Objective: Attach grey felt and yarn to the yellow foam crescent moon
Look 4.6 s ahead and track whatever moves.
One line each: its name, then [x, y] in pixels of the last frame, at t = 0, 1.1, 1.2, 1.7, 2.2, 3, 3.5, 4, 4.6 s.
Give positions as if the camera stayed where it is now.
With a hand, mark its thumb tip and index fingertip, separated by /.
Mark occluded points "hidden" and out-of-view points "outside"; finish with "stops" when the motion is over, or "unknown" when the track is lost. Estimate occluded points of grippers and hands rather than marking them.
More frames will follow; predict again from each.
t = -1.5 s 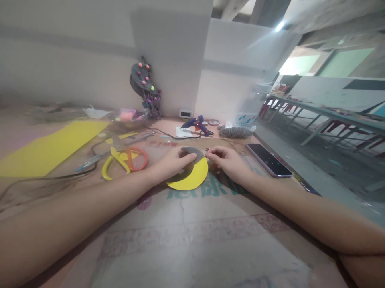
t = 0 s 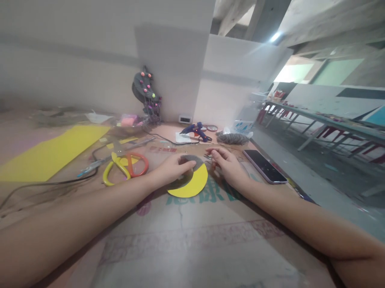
right hand: [211, 151]/[207, 152] [208, 159]/[203, 154] [207, 158]/[203, 155] [206, 162]/[202, 159] [205, 160]/[205, 163] [205, 163]/[202, 164] [204, 163]/[203, 166] [206, 158]/[202, 164] [204, 164]/[203, 168]

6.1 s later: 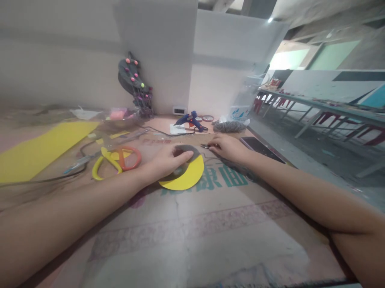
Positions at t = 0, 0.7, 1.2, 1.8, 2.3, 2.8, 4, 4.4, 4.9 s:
small thread snips: [208, 146] [209, 155] [206, 158] stops
left hand: [194, 154]/[193, 159] [191, 159]/[188, 165] [190, 159]/[192, 164] [191, 160]/[187, 166] stops
right hand: [210, 148]/[208, 148] [210, 159]/[203, 153] [208, 157]/[204, 156] [209, 158]/[203, 157] stops

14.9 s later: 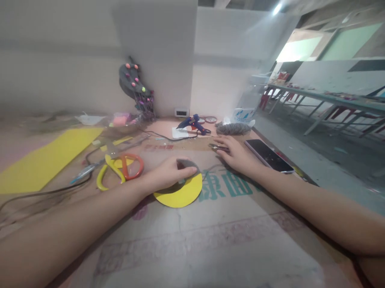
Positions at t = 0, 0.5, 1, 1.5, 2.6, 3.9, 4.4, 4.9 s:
yellow foam crescent moon with grey wrapped tip: [188, 191] [189, 184] [196, 174] [202, 171] [190, 152] [141, 99] [145, 103] [151, 103]
small thread snips: [219, 148] [216, 141] [219, 138] stops
grey yarn strand: [212, 168] hidden hidden hidden hidden [211, 79] [200, 159] [185, 159]
left hand: [198, 170]/[195, 173] [195, 164]/[190, 169] [191, 154]/[186, 163] [191, 152]/[187, 160] [184, 137]/[175, 159] [124, 91]/[120, 93] [123, 99]/[122, 96] unknown
right hand: [218, 151]/[213, 140] [218, 151]/[212, 144] [220, 153]/[214, 150] [222, 150]/[216, 147] [198, 164]/[198, 168] [297, 69]/[271, 90] unknown

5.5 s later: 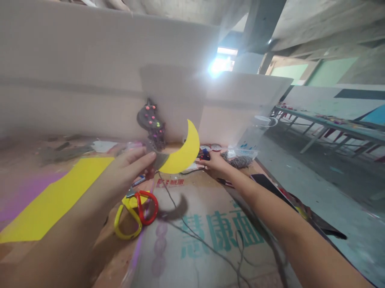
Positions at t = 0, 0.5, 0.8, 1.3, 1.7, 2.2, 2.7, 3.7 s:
yellow foam crescent moon with grey wrapped tip: [182, 158] [182, 149] [188, 163] [189, 174] stops
blue hot glue gun: [205, 154] [217, 146] [240, 166] [217, 190] [213, 191] [215, 191] stops
left hand: [155, 155]/[155, 162] [157, 155]/[158, 158] [169, 162]/[165, 170] [175, 171]/[171, 176] [176, 171]/[172, 177] stops
right hand: [199, 162]/[203, 158] [211, 151]/[210, 154] [231, 175]/[225, 172] [209, 202]/[215, 204] [207, 202]/[214, 204] [208, 203]/[217, 203] [208, 201]/[218, 203] [210, 199]/[221, 201]

